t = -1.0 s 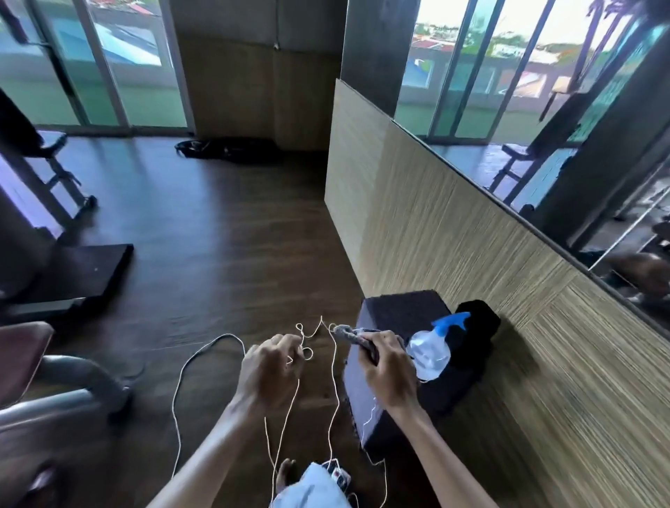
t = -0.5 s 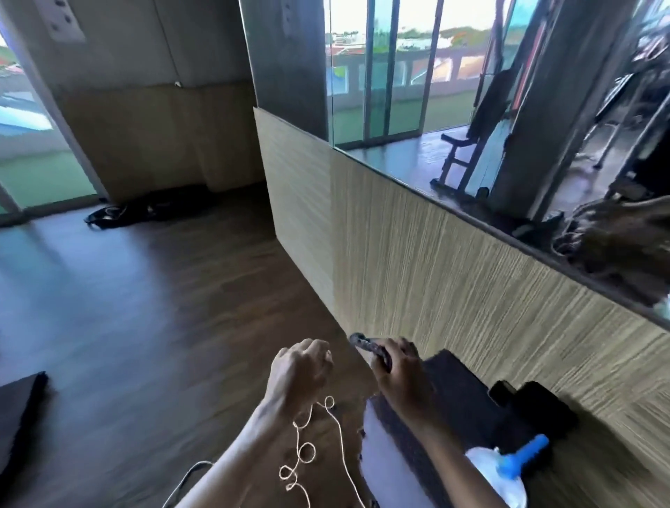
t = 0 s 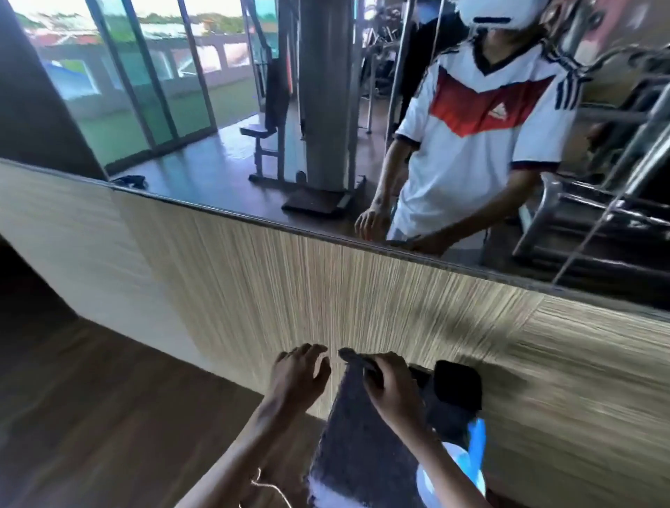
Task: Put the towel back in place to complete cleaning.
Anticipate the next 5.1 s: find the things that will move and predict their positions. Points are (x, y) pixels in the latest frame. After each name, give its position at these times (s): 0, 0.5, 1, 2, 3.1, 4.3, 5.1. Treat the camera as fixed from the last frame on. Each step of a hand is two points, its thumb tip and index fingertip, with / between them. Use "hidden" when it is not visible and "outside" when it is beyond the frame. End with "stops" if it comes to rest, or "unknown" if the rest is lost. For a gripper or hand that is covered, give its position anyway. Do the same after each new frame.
small gray towel: (359, 361) (373, 418) (370, 398) (377, 396) (386, 354) (360, 457) (361, 442)
left hand: (328, 356)/(326, 346) (361, 406)/(361, 417) (361, 381)/(358, 378) (375, 377)/(369, 368) (360, 325)/(369, 328) (348, 420)/(338, 418) (354, 432)/(349, 407)
right hand: (365, 371)/(363, 365) (375, 407)/(378, 390) (388, 385)/(389, 387) (399, 364)/(401, 367) (430, 347)/(427, 342) (393, 440)/(395, 443) (370, 436)/(387, 426)

